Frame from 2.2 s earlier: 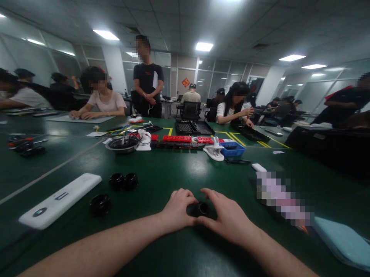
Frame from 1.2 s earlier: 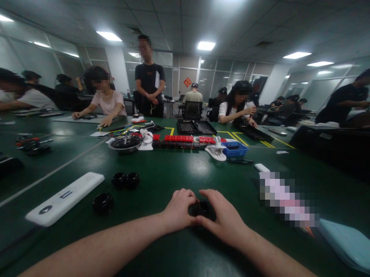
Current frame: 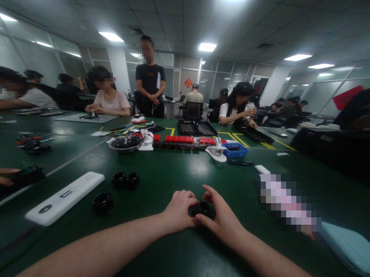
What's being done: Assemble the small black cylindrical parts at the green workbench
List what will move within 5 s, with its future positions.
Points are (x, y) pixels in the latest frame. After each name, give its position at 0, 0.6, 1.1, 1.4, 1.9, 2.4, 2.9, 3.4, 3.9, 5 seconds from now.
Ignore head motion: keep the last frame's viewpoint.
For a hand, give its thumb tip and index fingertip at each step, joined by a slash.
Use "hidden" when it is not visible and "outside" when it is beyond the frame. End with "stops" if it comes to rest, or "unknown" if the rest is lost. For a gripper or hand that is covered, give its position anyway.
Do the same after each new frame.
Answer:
left hand: (201, 222)/(198, 210) (199, 221)/(197, 211) (201, 220)/(195, 217) stops
right hand: (202, 216)/(202, 187) (200, 217)/(199, 191) (202, 214)/(201, 192) (206, 220)/(197, 195) (206, 217)/(198, 195) (204, 215)/(199, 191) (204, 216)/(199, 194) stops

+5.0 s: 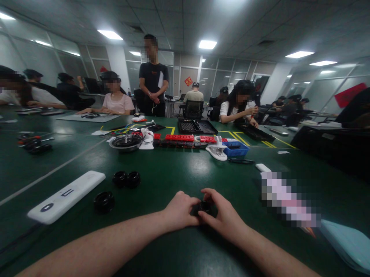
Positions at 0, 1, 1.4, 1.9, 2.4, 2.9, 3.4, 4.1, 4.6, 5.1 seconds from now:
right hand: (204, 213)/(201, 193) (205, 214)/(202, 190) (208, 219)/(198, 192) (208, 211)/(203, 188) (204, 213)/(203, 188) (204, 214)/(203, 190) (205, 215)/(201, 191) (205, 213)/(203, 184) (205, 214)/(202, 185) (208, 216)/(199, 192)

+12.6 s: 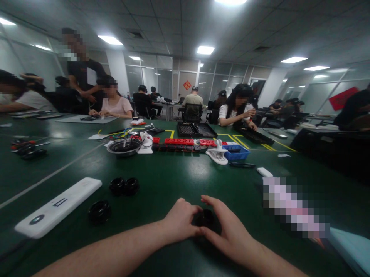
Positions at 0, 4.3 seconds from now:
right hand: (207, 229)/(201, 199) (204, 231)/(199, 207)

